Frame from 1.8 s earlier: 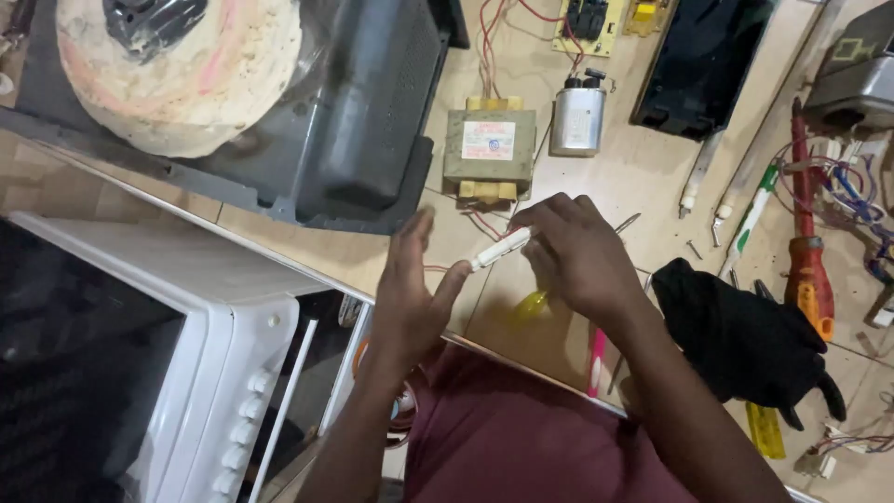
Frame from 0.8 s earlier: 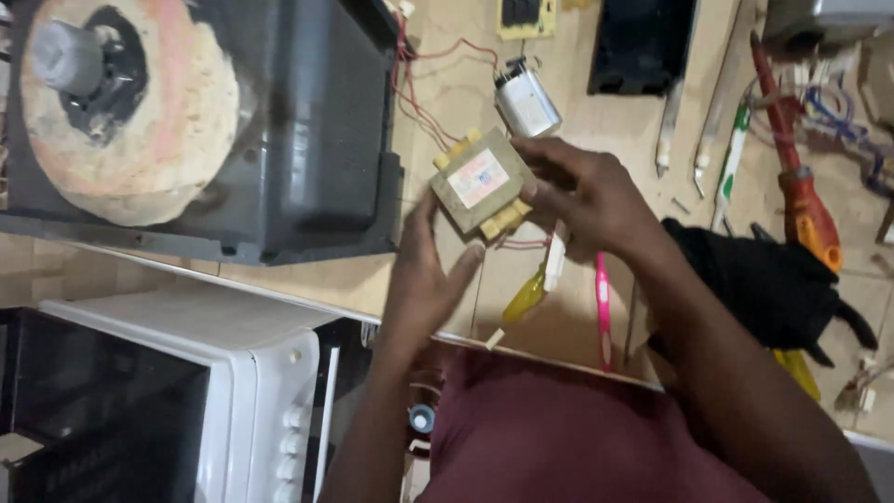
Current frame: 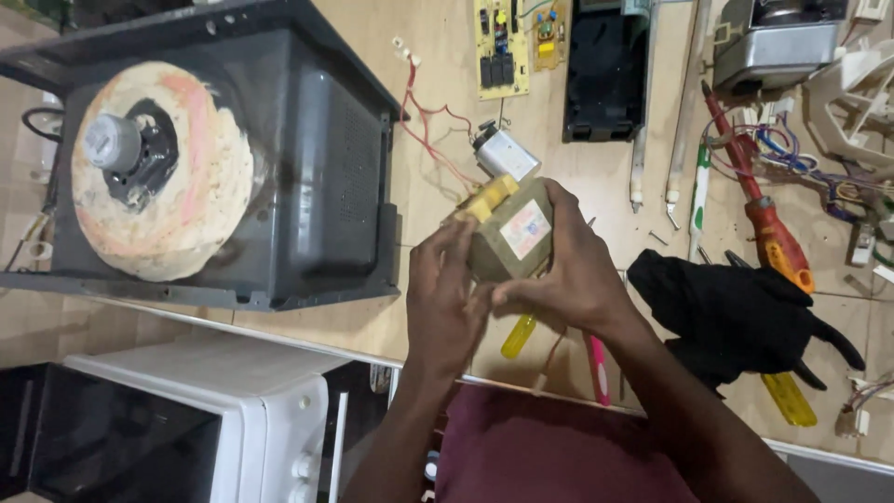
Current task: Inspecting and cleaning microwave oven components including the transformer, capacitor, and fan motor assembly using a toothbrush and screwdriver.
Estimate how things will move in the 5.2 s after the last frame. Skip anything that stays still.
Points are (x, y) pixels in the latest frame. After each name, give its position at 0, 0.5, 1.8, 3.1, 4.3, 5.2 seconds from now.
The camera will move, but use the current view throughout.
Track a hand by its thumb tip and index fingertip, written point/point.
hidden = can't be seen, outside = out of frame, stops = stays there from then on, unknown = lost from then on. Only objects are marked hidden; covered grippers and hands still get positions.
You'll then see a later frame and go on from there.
olive metal transformer with red wires: (511, 231) (540, 221) (491, 231) (455, 219) stops
silver oval capacitor: (506, 155) (506, 155) (506, 155) (546, 184) (498, 201) (510, 208)
black cloth: (726, 319) (726, 319) (726, 319) (726, 319) (726, 319) (693, 318)
left hand: (503, 282)/(470, 220) (526, 274)/(508, 212) (453, 97)/(472, 64) (517, 234)/(503, 229) (549, 188)/(486, 166) (534, 212)/(477, 159)
right hand: (473, 297)/(542, 178) (519, 272)/(568, 179) (470, 282)/(499, 187) (522, 168)/(548, 143) (497, 229)/(523, 230) (720, 317)/(738, 296)

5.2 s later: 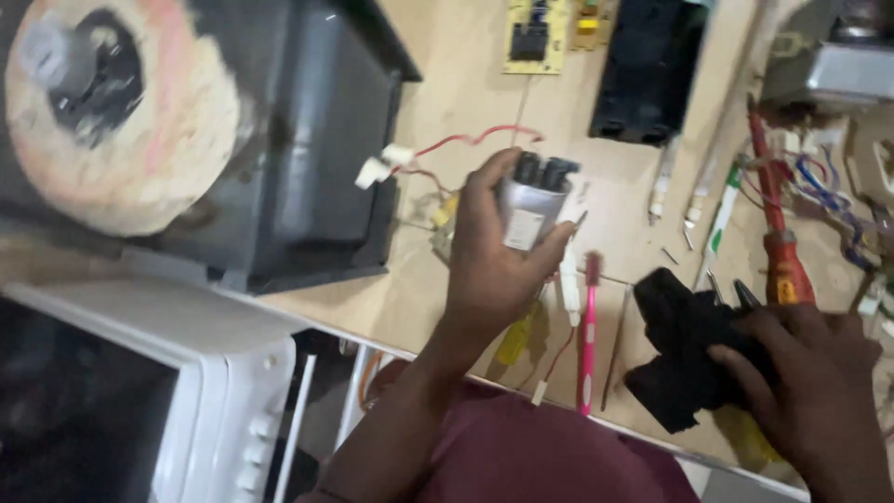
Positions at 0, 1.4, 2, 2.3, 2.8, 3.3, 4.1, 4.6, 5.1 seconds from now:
silver oval capacitor: (531, 210) (512, 232) (470, 251) (465, 253) (472, 251) (482, 237) (479, 251) (508, 226) (504, 218)
black cloth: (694, 349) (573, 228) (519, 235) (507, 249) (545, 241) (576, 230) (545, 263) (580, 251) (609, 231)
left hand: (566, 227)/(511, 154) (526, 271)/(510, 164) (473, 270)/(473, 192) (464, 266)/(460, 205) (466, 269)/(465, 206) (470, 261)/(500, 186) (472, 236)/(456, 158) (544, 259)/(514, 192) (543, 233)/(506, 187)
right hand: (721, 351)/(742, 332) (593, 188)/(568, 160) (533, 200)/(512, 191) (521, 230)/(505, 215) (555, 203)/(549, 187) (587, 198)/(603, 155) (480, 311)/(459, 309) (597, 202)/(598, 148) (635, 174)/(652, 138)

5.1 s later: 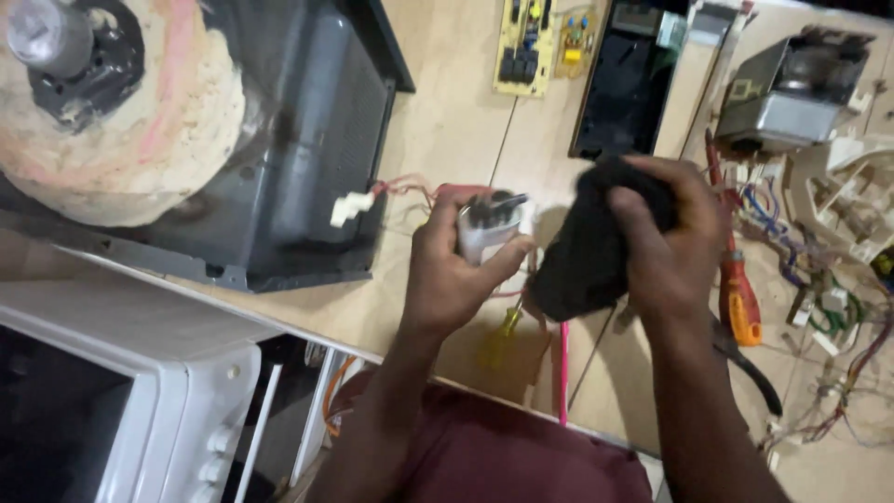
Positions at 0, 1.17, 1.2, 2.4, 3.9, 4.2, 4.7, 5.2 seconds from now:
silver oval capacitor: (493, 229) (504, 226) (501, 215) (471, 221) (474, 238) (492, 248) (486, 262) (464, 277)
black cloth: (590, 245) (544, 255) (527, 233) (508, 250) (571, 241) (591, 223) (575, 257) (514, 265)
left hand: (529, 244)/(495, 200) (521, 247)/(499, 192) (522, 245)/(499, 191) (487, 225)/(437, 188) (485, 273)/(483, 201) (474, 274)/(485, 199) (475, 276)/(488, 227) (445, 280)/(466, 245)
right hand: (612, 193)/(627, 162) (513, 269)/(531, 233) (515, 283)/(535, 245) (492, 259)/(500, 253) (582, 189)/(572, 183) (630, 156)/(635, 142) (544, 261)/(544, 251) (504, 258)/(491, 235)

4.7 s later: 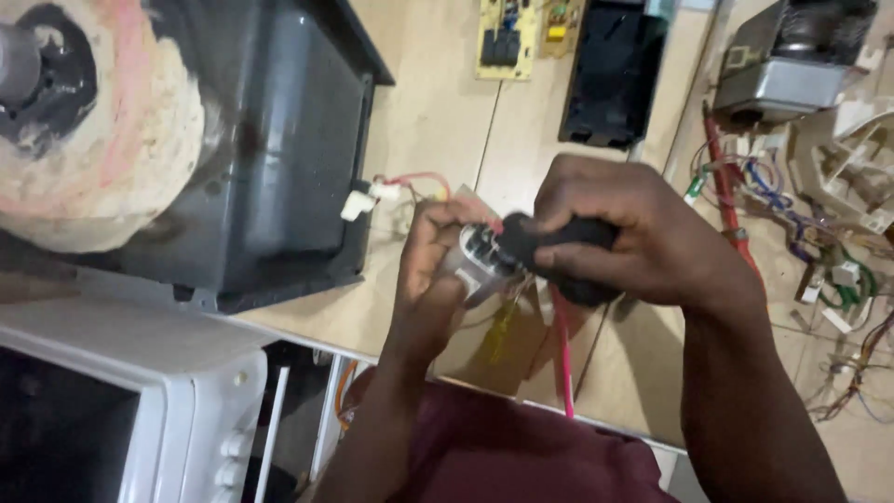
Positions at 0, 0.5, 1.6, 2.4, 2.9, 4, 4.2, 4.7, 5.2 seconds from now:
silver oval capacitor: (475, 263) (453, 279) (462, 269) (462, 207) (482, 223) (540, 146) (573, 169) (564, 174) (589, 190)
black cloth: (566, 254) (499, 265) (584, 240) (542, 288) (503, 198) (589, 319) stops
left hand: (464, 278)/(474, 227) (434, 283)/(453, 246) (436, 278)/(461, 228) (443, 218)/(429, 165) (388, 223)/(457, 175) (553, 197)/(500, 102) (581, 225)/(528, 122) (510, 143)/(571, 114) (601, 247)/(536, 150)
right hand: (532, 261)/(532, 249) (492, 258)/(476, 236) (574, 212)/(564, 181) (554, 279)/(554, 258) (525, 197)/(514, 180) (585, 320)/(599, 267) (543, 341)/(626, 194) (544, 325)/(532, 290) (663, 181)/(670, 133)

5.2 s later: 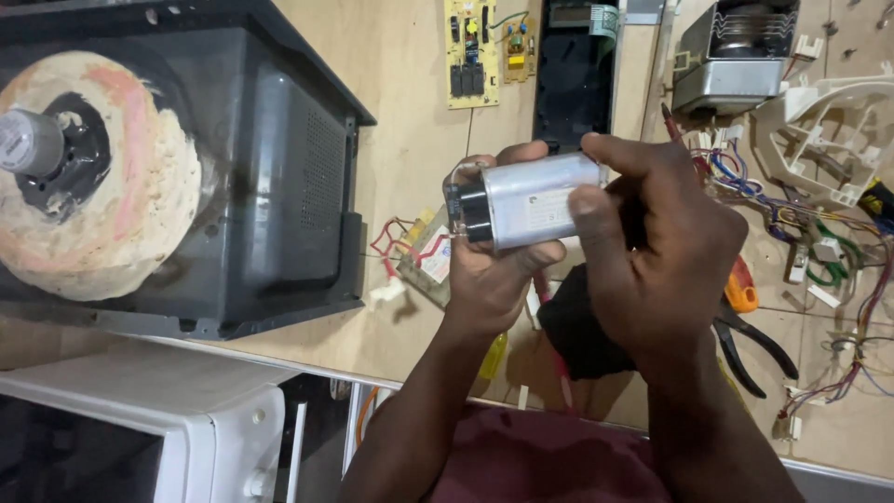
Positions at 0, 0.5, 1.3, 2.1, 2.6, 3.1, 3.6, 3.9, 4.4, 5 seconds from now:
silver oval capacitor: (535, 200) (535, 203) (496, 205) (532, 188) (536, 186) (530, 184) (529, 189) (526, 191) (538, 194) (541, 195)
long yellow-handled screwdriver: (712, 367) (712, 367) (712, 367) (656, 339) (617, 319) (618, 320) (655, 353) (744, 335) (842, 437) (801, 386)
left hand: (554, 249)/(489, 171) (553, 252)/(499, 171) (542, 218)/(476, 169) (559, 231)/(496, 163) (560, 230)/(499, 160) (554, 230)/(495, 159) (552, 236)/(492, 161) (548, 238)/(489, 163) (556, 242)/(501, 168) (552, 191)/(547, 168)
right hand: (590, 184)/(596, 142) (617, 185)/(599, 145) (765, 348)/(774, 336) (730, 441)/(754, 342) (626, 373)/(618, 308) (631, 375)/(621, 306) (640, 356)/(644, 321) (751, 407)/(766, 346) (804, 423)/(776, 427) (837, 461)/(794, 365)

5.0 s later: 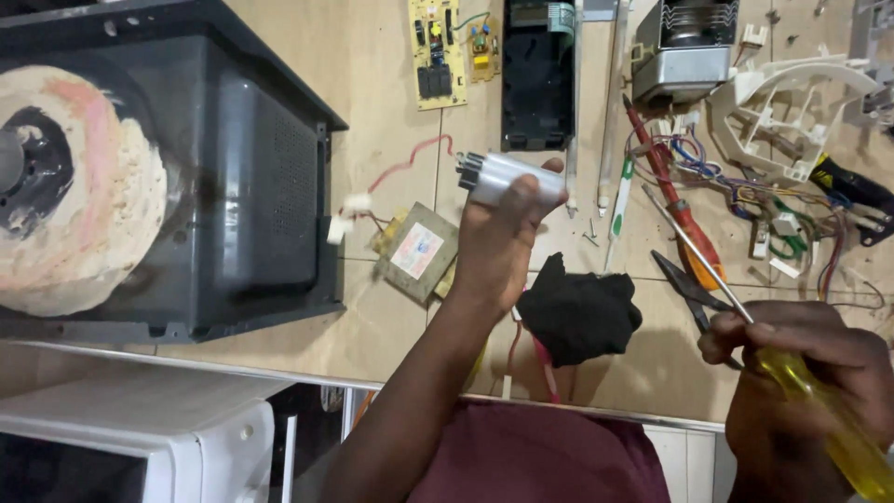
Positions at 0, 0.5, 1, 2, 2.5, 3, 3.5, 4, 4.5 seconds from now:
silver oval capacitor: (514, 184) (500, 207) (393, 207) (460, 210) (467, 209) (460, 214) (485, 228) (467, 218) (527, 250)
black cloth: (580, 312) (580, 312) (580, 312) (588, 279) (597, 224) (554, 289) (525, 257) (549, 343) (612, 340)
long yellow-handled screwdriver: (768, 349) (717, 382) (667, 454) (662, 311) stops
left hand: (522, 179)/(519, 160) (453, 199)/(518, 175) (345, 205)/(440, 132) (415, 197)/(516, 170) (431, 207)/(504, 174) (422, 204)/(496, 165) (438, 217)/(516, 179) (429, 209)/(509, 171) (531, 241)/(536, 233)
right hand: (803, 414)/(762, 331) (676, 418)/(695, 352) (611, 500)/(657, 428) (631, 309)/(677, 291) (461, 221)/(489, 241) (562, 253)/(562, 232) (527, 245)/(533, 228) (523, 334)/(527, 314) (527, 302)/(569, 214)

